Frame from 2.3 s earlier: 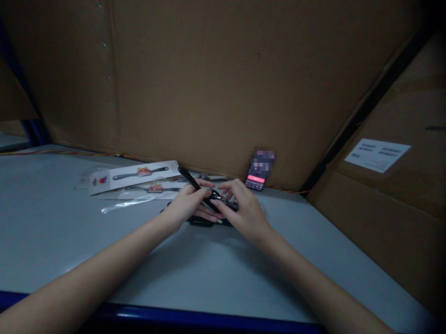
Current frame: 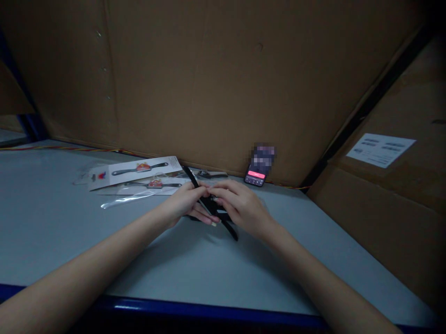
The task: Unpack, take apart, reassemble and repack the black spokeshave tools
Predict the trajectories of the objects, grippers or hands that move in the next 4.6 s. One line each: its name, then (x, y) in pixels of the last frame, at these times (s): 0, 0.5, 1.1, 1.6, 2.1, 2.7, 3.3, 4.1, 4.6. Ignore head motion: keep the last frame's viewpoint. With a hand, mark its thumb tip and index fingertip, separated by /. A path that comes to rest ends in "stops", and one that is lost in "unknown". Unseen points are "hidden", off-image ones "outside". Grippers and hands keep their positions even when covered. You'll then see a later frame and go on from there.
black spokeshave: (210, 204) (208, 203) (209, 205) (201, 217) (205, 209) (208, 208) (208, 209) (205, 197) (209, 199)
left hand: (214, 193)/(217, 192) (213, 195)/(215, 190) (214, 195)/(217, 194) (209, 205)/(216, 218) (210, 197)/(213, 198) (211, 196)/(212, 193) (211, 197)/(212, 194) (207, 188)/(203, 179) (215, 190)/(210, 184)
right hand: (221, 199)/(208, 193) (217, 204)/(211, 203) (216, 207)/(209, 205) (211, 219)/(202, 222) (211, 204)/(212, 200) (217, 201)/(217, 196) (215, 207)/(210, 205) (226, 202)/(224, 204) (214, 198)/(213, 194)

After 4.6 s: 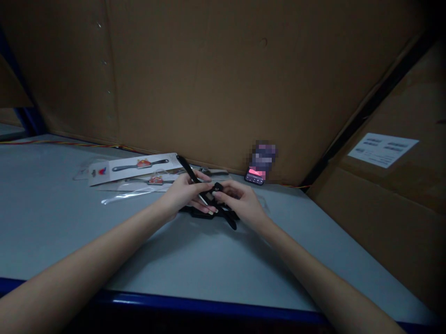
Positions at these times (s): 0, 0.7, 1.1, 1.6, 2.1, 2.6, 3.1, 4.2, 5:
black spokeshave: (210, 196) (207, 193) (209, 190) (213, 194) (214, 197) (199, 211) (196, 219) stops
black spokeshave: (206, 171) (206, 171) (206, 171) (206, 171) (206, 171) (206, 171) (205, 171) (221, 154) (227, 177)
white printed packaging card: hidden hidden hidden hidden hidden hidden hidden (220, 152) (207, 164)
clear plastic sleeve: hidden hidden hidden hidden (210, 169) (210, 169) (205, 171) (221, 153) (224, 174)
black cap iron: (217, 189) (229, 194) (231, 196) (235, 198) (235, 198) (235, 198) (235, 198) (235, 198) hidden
grey slotted steel blade: hidden (211, 190) (214, 186) (228, 180) (226, 194) (218, 198) (218, 202) stops
left hand: (217, 187)/(212, 180) (214, 183)/(210, 180) (216, 179)/(218, 177) (214, 184)/(216, 179) (215, 179)/(215, 186) (187, 205)/(168, 209) (177, 212)/(158, 207) (172, 187)/(165, 189) (179, 155)/(177, 159)
right hand: (216, 195)/(215, 191) (222, 197)/(224, 193) (217, 192)/(221, 191) (234, 179)/(234, 175) (228, 195)/(230, 193) (222, 201)/(227, 197) (219, 170)/(218, 170) (217, 160)/(217, 144) (223, 188)/(227, 163)

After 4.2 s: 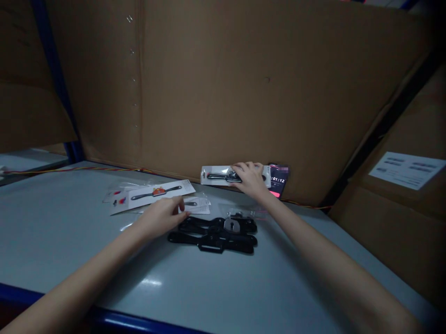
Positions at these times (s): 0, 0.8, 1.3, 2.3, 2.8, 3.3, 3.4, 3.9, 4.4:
black spokeshave: (234, 176) (241, 201) (241, 209) (247, 218) (256, 216) (256, 216) (254, 216) (245, 219) (238, 221)
white printed packaging card: (233, 176) (220, 191) (199, 189) (189, 190) (168, 183) (167, 189) stops
clear plastic sleeve: (234, 176) (239, 199) (239, 207) (243, 215) (251, 214) (248, 211) (248, 210) (239, 211) (237, 214)
left hand: (191, 211)/(184, 213) (197, 182)/(195, 184) (177, 173)/(174, 173) (167, 173)/(166, 172) (144, 171)/(144, 171) (149, 187)/(137, 187) (150, 188)/(134, 188) (237, 232)/(240, 224) (235, 231)/(243, 216)
right hand: (231, 182)/(230, 168) (238, 213)/(241, 188) (236, 223)/(240, 196) (245, 236)/(247, 211) (255, 233)/(255, 212) (253, 235)/(252, 212) (251, 235)/(250, 213) (241, 242)/(235, 210) (236, 235)/(228, 206)

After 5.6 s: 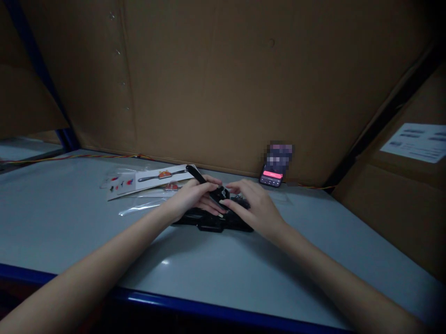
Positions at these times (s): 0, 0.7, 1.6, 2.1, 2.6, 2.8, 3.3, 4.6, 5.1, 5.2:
black spokeshave: (220, 196) (220, 200) (218, 204) (217, 217) (218, 206) (218, 206) (219, 213) (219, 201) stops
small silver thumbscrew: (224, 193) (225, 194) (224, 197) (222, 196) (221, 195) (222, 198) (222, 205) (223, 196) stops
left hand: (219, 187)/(222, 184) (218, 190)/(219, 187) (218, 193)/(221, 186) (224, 205)/(225, 209) (220, 191)/(219, 191) (220, 193)/(219, 196) (221, 196)/(223, 201) (217, 190)/(217, 189) stops
right hand: (227, 202)/(226, 192) (227, 198)/(223, 191) (225, 204)/(224, 199) (222, 218)/(223, 217) (221, 202)/(227, 205) (220, 201)/(224, 206) (231, 205)/(224, 206) (237, 198)/(223, 187) (230, 199)/(228, 190) (234, 198)/(227, 190)

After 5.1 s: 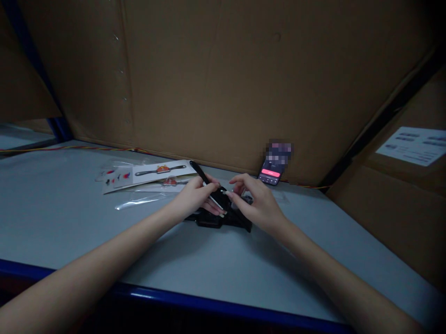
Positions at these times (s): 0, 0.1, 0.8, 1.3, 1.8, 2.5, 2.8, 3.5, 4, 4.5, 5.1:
black spokeshave: (221, 199) (220, 197) (221, 199) (220, 198) (221, 199) (221, 199) (221, 199) (220, 199) (221, 199) (220, 202) (219, 210)
left hand: (219, 186)/(218, 183) (218, 186)/(218, 183) (221, 188)/(220, 187) (219, 187)/(219, 185) (219, 188)/(219, 186) (220, 187)/(219, 185) (219, 188)/(219, 186) (219, 188)/(219, 185) (219, 188)/(220, 186) (220, 189)/(220, 187) (222, 197)/(222, 202)
right hand: (231, 195)/(230, 186) (235, 195)/(229, 187) (232, 186)/(231, 200) (229, 199)/(224, 201) (234, 193)/(228, 199) (234, 192)/(229, 196) (232, 196)/(228, 202) (229, 200)/(225, 199) (231, 195)/(226, 192) (230, 199)/(223, 201) (229, 211)/(222, 212)

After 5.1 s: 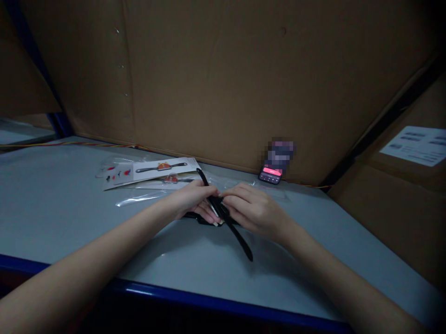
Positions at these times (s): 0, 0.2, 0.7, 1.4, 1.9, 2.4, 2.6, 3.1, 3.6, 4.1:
black spokeshave: (219, 208) (219, 206) (220, 205) (219, 206) (218, 208) (214, 208) (215, 206) (216, 196) (218, 195) (222, 195)
steel blade with black cap iron: hidden hidden hidden hidden hidden hidden hidden (218, 192) (223, 190) (235, 183)
left hand: (222, 194)/(222, 200) (222, 193)/(223, 199) (222, 191)/(221, 193) (222, 193)/(222, 197) (219, 194)/(221, 202) (221, 196)/(221, 201) (221, 193)/(219, 196) (218, 186)/(214, 183) (220, 187)/(219, 181) (224, 187)/(226, 185)
right hand: (229, 208)/(222, 209) (231, 206)/(223, 207) (226, 200)/(223, 196) (228, 201)/(221, 198) (226, 213)/(220, 212) (229, 200)/(227, 195) (223, 202)/(221, 204) (235, 196)/(233, 196) (226, 195)/(222, 189) (235, 187)/(239, 185)

